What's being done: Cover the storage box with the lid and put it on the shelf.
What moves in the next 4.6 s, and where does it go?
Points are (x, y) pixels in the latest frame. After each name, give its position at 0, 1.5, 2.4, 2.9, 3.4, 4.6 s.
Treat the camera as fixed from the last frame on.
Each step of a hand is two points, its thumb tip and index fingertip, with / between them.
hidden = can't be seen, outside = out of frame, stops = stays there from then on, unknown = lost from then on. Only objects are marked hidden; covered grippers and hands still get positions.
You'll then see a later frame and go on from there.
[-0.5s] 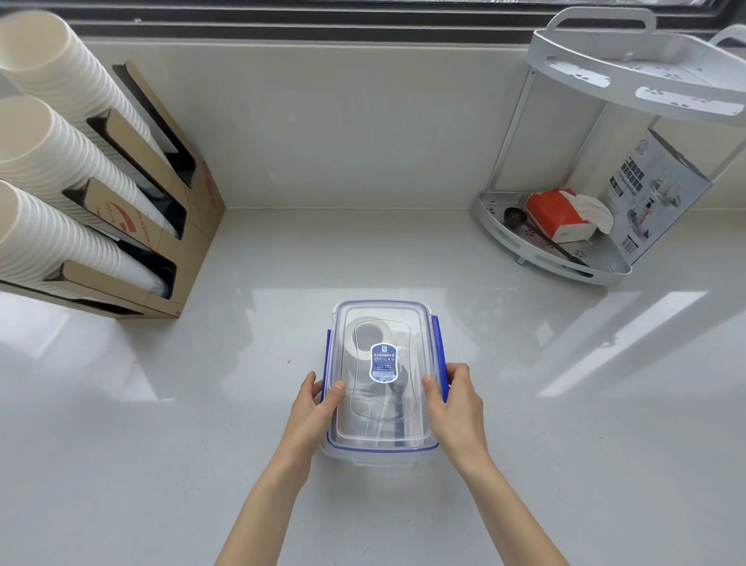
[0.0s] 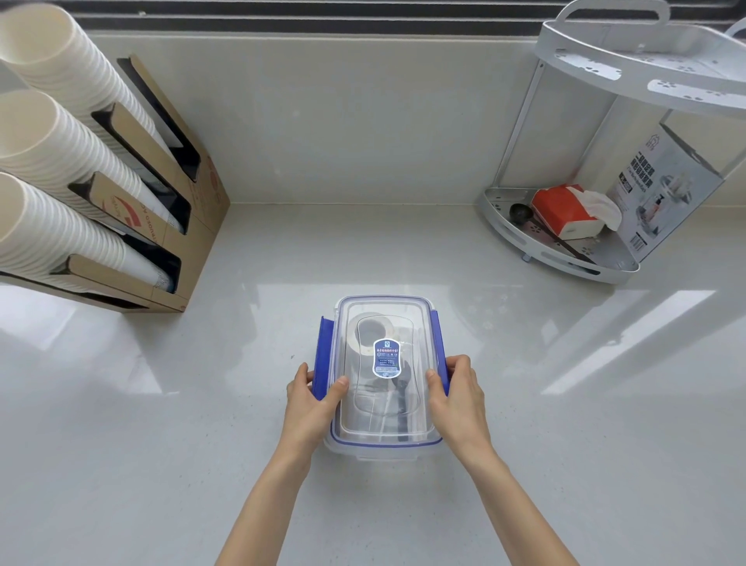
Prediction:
clear storage box with blue-latched lid: (385, 376) (403, 387) (564, 217) (707, 66) outside (677, 30)
left hand: (346, 374)/(310, 358) (369, 389)/(344, 358) (527, 231)/(463, 190) (684, 60)/(594, 18) outside (695, 31)/(633, 11)
right hand: (431, 365)/(437, 362) (448, 383)/(459, 353) (644, 192)/(642, 166) outside outside outside

